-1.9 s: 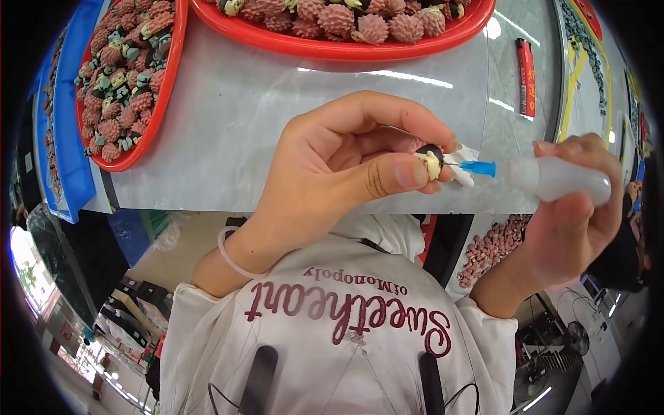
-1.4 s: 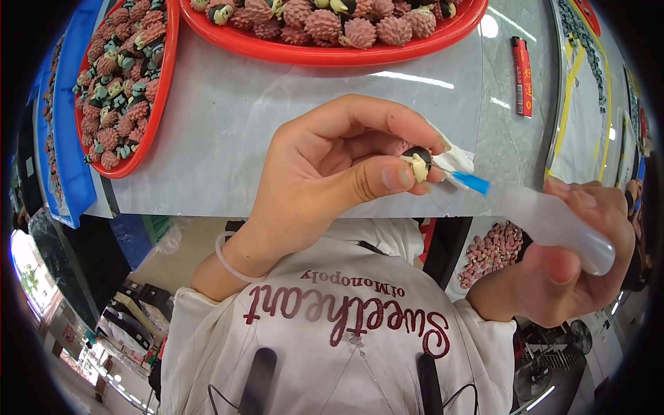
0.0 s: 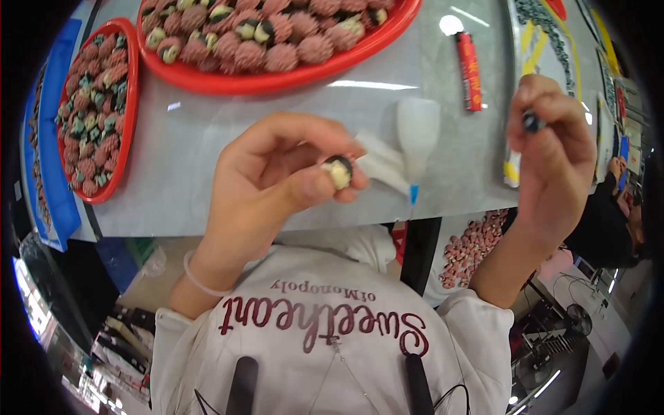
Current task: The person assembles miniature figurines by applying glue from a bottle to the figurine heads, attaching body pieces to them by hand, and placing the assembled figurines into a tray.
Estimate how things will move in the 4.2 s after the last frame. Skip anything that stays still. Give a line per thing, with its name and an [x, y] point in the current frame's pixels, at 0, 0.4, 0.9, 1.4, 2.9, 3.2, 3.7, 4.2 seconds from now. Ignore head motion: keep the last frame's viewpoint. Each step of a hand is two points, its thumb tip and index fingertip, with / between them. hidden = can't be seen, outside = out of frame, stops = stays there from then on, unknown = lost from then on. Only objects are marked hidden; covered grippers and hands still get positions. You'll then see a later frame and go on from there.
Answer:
translucent glue bottle with blue needle tip: [417, 135] [417, 135] [417, 135] [417, 135] [415, 123] [434, 95] [499, 146] [493, 169]
figurine head with pink hat: [337, 171] [330, 185] [342, 183] [344, 189] hidden hidden hidden hidden
small gray-blue figurine body: [532, 122] [362, 181] [371, 180] [372, 190] hidden hidden hidden hidden
figurine head with pink hat: hidden hidden hidden hidden hidden hidden [214, 32] [310, 176]
left hand: [327, 179]/[337, 142] [320, 198]/[326, 149] [348, 207]/[340, 156] [343, 205]/[344, 158] [88, 99]/[87, 81] outside [222, 41]/[229, 21] [305, 194]/[319, 143]
right hand: [541, 141]/[531, 100] [360, 205]/[390, 171] [369, 191]/[389, 167] [374, 205]/[387, 177] [440, 156]/[419, 131] [448, 111]/[440, 86] [532, 141]/[490, 100] [534, 201]/[503, 123]

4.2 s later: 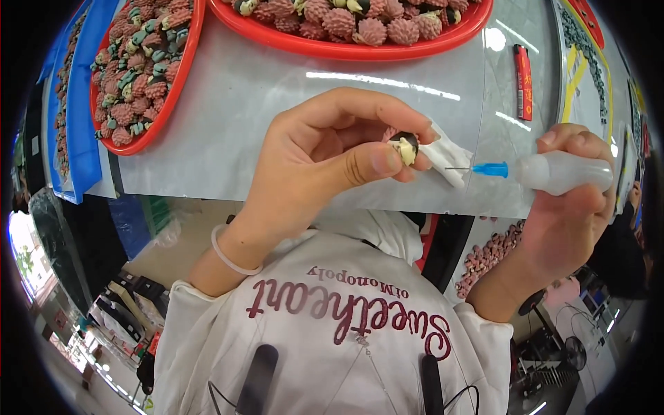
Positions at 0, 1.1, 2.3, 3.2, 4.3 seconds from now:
translucent glue bottle with blue needle tip: [560, 172] [545, 106] [487, 75] stops
figurine head with pink hat: [403, 147] [404, 142] [407, 159] [413, 163] hidden
small gray-blue figurine body: hidden hidden [609, 146] [439, 167] hidden
left hand: [406, 161]/[408, 118] [404, 151]/[403, 115] [401, 163]/[414, 133] [417, 172]/[407, 128] [122, 51]/[120, 41]
right hand: [589, 205]/[563, 135] [546, 133]/[559, 104] [620, 161]/[612, 131] [428, 179]/[458, 162] [476, 170]/[486, 135]

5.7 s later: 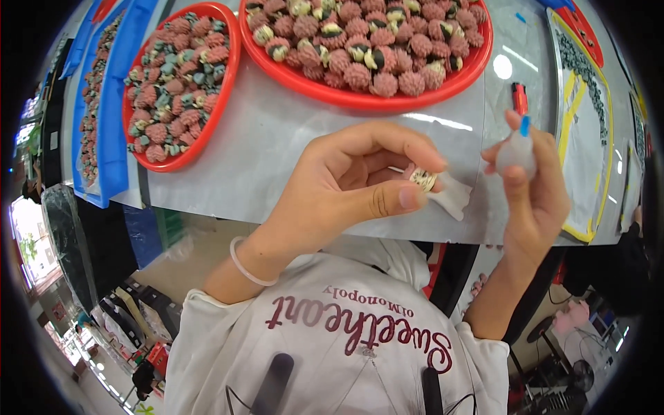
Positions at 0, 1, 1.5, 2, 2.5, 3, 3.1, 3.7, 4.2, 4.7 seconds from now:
translucent glue bottle with blue needle tip: [516, 156] [529, 232] [545, 225] [495, 114] [489, 116] stops
figurine head with pink hat: [421, 179] [424, 191] [420, 189] [420, 189] [416, 198] [426, 194] [427, 193] [423, 200] [425, 198] [223, 93]
small gray-blue figurine body: hidden hidden hidden hidden hidden [506, 199] [484, 202] [446, 204] [444, 201] [239, 97]
left hand: [425, 201]/[428, 158] [425, 202]/[425, 166] [423, 197]/[423, 169] [422, 195]/[415, 171] [411, 202]/[420, 180] [420, 194]/[436, 171] [426, 195]/[429, 164] [423, 212]/[422, 174] [427, 218]/[427, 177] [260, 105]/[250, 68]
right hand: [505, 164]/[510, 127] [549, 253]/[552, 187] [560, 260]/[580, 206] [501, 132]/[517, 101] [583, 84]/[583, 69] [521, 202]/[511, 174] [497, 211]/[487, 180] [436, 225]/[463, 203] [433, 210]/[456, 196] [449, 256]/[468, 185]

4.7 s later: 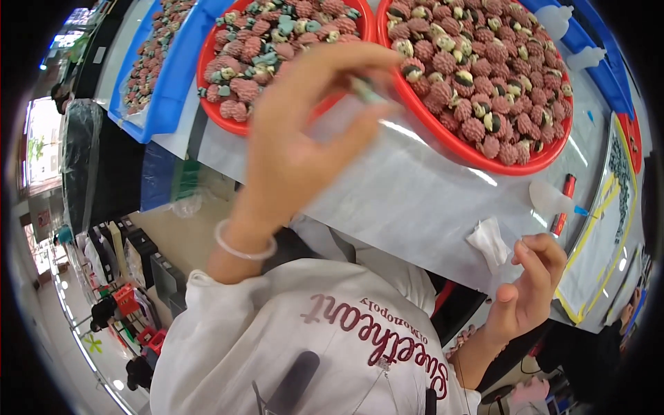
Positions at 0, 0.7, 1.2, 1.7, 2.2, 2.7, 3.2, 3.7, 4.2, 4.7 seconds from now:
translucent glue bottle with blue needle tip: [549, 198] [549, 198] [549, 198] [540, 222] [569, 273] [560, 292] [564, 302] [541, 205] stops
figurine head with pink hat: hidden hidden hidden [501, 223] [490, 234] [494, 244] [490, 239] [482, 246] [490, 248] [487, 251]
left hand: [387, 114]/[393, 73] [268, 42]/[269, 9] [502, 49]/[493, 37] [510, 231]/[513, 222] [496, 242]/[498, 221] [496, 256]/[499, 223] [496, 250]/[495, 221] [481, 255]/[483, 231] [493, 260]/[491, 235] [485, 257]/[493, 237]
right hand: [493, 302]/[519, 248] [508, 263]/[511, 245] [528, 274]/[533, 265] [543, 230]/[548, 207] [574, 297]/[582, 254] [575, 314]/[585, 268] [565, 332]/[589, 288] [535, 215]/[564, 201] [618, 197]/[625, 192] [621, 201]/[623, 194]

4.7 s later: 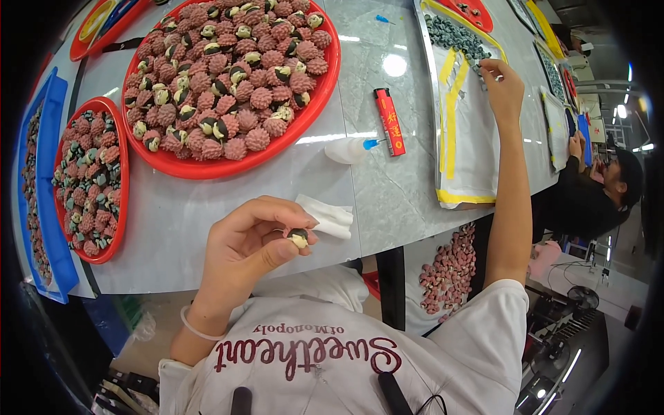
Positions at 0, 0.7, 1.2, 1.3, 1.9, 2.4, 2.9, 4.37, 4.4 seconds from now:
figurine head with pink hat: [298, 239] [294, 241] [290, 242] [290, 244] [292, 247] [294, 243] [208, 228] hidden hidden
small gray-blue figurine body: hidden [497, 106] [407, 219] [383, 228] [315, 244] [316, 241] [221, 230] hidden hidden
left hand: [295, 246]/[300, 220] [293, 253]/[296, 223] [281, 250]/[288, 215] [278, 253]/[290, 214] [282, 257]/[291, 218] [285, 257]/[293, 218] [223, 249]/[220, 208] [75, 171]/[75, 155] [72, 166]/[73, 151]
right hand: [484, 70]/[484, 62] [502, 116]/[500, 99] [416, 233]/[405, 195] [390, 250]/[388, 210] [312, 260]/[328, 241] [308, 256]/[327, 240] [298, 315]/[302, 242] [353, 218]/[351, 208] [357, 216]/[355, 207]

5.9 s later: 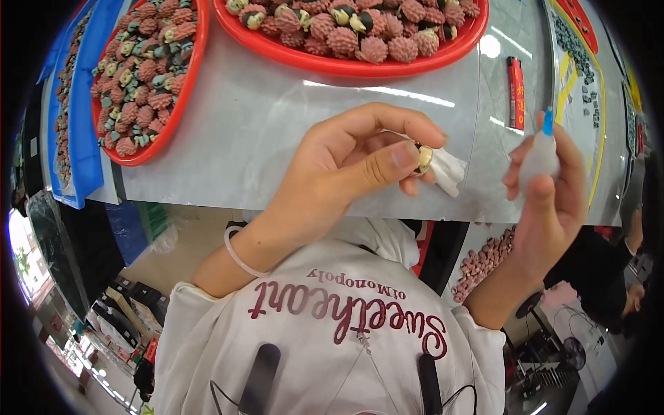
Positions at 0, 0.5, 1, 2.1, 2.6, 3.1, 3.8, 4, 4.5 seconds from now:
translucent glue bottle with blue needle tip: [539, 163] [549, 184] [543, 222] [470, 94] stops
figurine head with pink hat: [421, 157] [429, 170] [429, 170] [419, 171] [415, 179] [435, 179] [434, 185] [433, 178] [176, 77]
small gray-blue figurine body: hidden hidden hidden hidden [583, 148] [500, 189] [451, 190] [449, 183] [190, 78]
left hand: [417, 147]/[427, 141] [433, 182]/[430, 144] [433, 182]/[431, 143] [419, 182]/[416, 149] [411, 182]/[416, 153] [441, 188]/[430, 147] [437, 195]/[426, 158] [438, 189]/[427, 152] [207, 85]/[199, 51]
right hand: [543, 183]/[545, 125] [576, 206]/[552, 147] [552, 254]/[563, 177] [578, 115]/[582, 100] [595, 148]/[583, 133] [513, 204]/[507, 170] [445, 204]/[468, 191] [445, 193]/[464, 182] [480, 230]/[488, 168]

